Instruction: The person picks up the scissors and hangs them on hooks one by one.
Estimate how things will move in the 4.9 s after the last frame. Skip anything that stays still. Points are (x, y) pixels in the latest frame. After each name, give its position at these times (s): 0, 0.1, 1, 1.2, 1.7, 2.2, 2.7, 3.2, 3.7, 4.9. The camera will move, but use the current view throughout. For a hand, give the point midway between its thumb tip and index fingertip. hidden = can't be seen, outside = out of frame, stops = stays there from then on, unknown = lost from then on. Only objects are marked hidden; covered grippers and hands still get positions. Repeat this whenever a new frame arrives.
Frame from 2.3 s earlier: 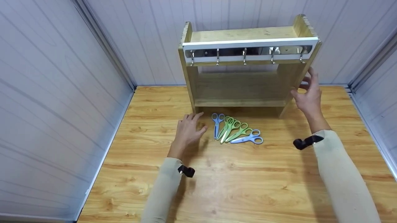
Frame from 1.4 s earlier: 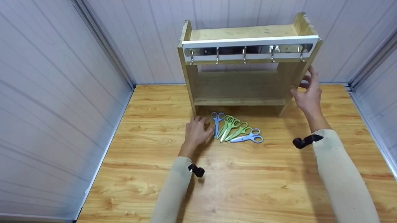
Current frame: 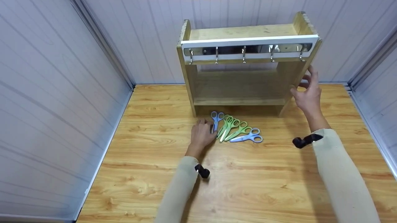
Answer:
blue scissors: (216, 121) (216, 121) (214, 120) (215, 120) (217, 119) (217, 120) (216, 120) (217, 119) (218, 115) (211, 108)
left hand: (212, 126) (212, 127) (208, 127) (208, 126) (209, 125) (209, 125) (207, 125) (207, 123) (207, 120) (201, 113)

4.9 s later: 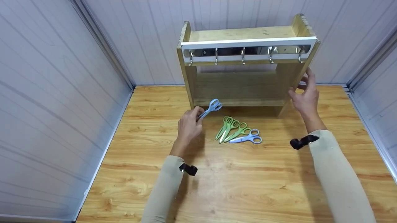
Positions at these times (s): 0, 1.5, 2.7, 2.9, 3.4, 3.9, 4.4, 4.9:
blue scissors: (210, 109) (201, 95) (194, 83) (193, 81) (191, 78) stops
left hand: (200, 114) (191, 101) (185, 90) (184, 88) (183, 85) (183, 85) (185, 86) (187, 86)

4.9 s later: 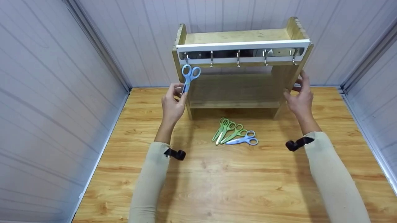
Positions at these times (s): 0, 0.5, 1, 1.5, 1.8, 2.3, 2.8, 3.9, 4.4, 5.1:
left hand: (183, 88) (185, 88) (184, 90) (183, 94) (182, 96) (184, 101) (187, 104) (200, 109) (206, 113) (216, 125)

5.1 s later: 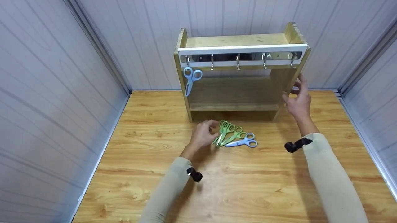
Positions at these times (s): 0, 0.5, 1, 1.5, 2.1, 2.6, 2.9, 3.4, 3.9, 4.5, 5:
green scissors: (225, 133) (225, 133) (225, 132) (223, 132) (224, 130) (224, 130) (225, 130) (225, 130) (225, 127) (226, 123) (226, 119)
left hand: (216, 127) (220, 134) (219, 135) (219, 137) (217, 136) (218, 134) (218, 134) (218, 135) (217, 132) (218, 126) (218, 123)

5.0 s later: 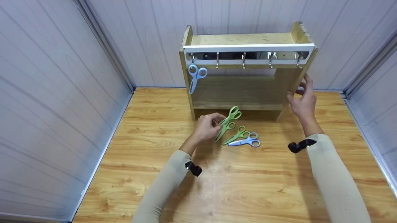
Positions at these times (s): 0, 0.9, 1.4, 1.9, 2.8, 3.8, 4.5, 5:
green scissors: (230, 118) (229, 110) (228, 104) (226, 99) (220, 86) (216, 79) stops
left hand: (221, 121) (220, 115) (219, 109) (217, 105) (212, 94) (209, 88) (211, 90) (212, 92)

